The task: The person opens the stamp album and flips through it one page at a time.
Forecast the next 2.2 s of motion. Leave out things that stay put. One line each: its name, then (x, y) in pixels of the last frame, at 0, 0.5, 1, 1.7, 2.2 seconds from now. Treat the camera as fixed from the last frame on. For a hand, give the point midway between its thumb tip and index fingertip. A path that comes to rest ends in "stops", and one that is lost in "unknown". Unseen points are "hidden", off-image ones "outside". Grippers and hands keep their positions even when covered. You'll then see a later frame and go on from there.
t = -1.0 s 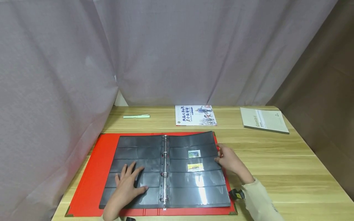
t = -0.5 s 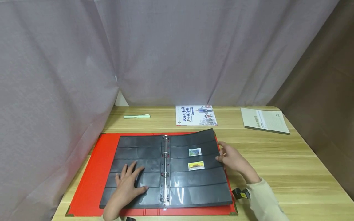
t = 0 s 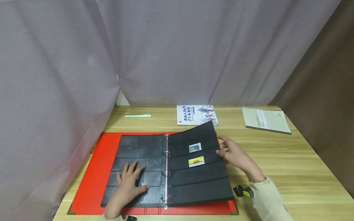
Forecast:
black album page with two stamps: (197, 163) (195, 161) (193, 158) (187, 156) (183, 155)
right hand: (221, 142) (217, 138) (214, 133) (204, 128) (197, 125)

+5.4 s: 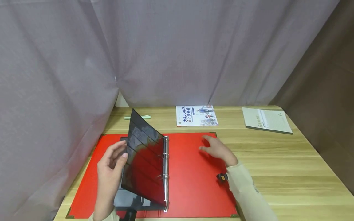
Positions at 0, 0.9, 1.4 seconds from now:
black album page with two stamps: (145, 160) (134, 166) (135, 170)
left hand: (133, 146) (114, 157) (117, 164)
right hand: (207, 141) (209, 149) (209, 149)

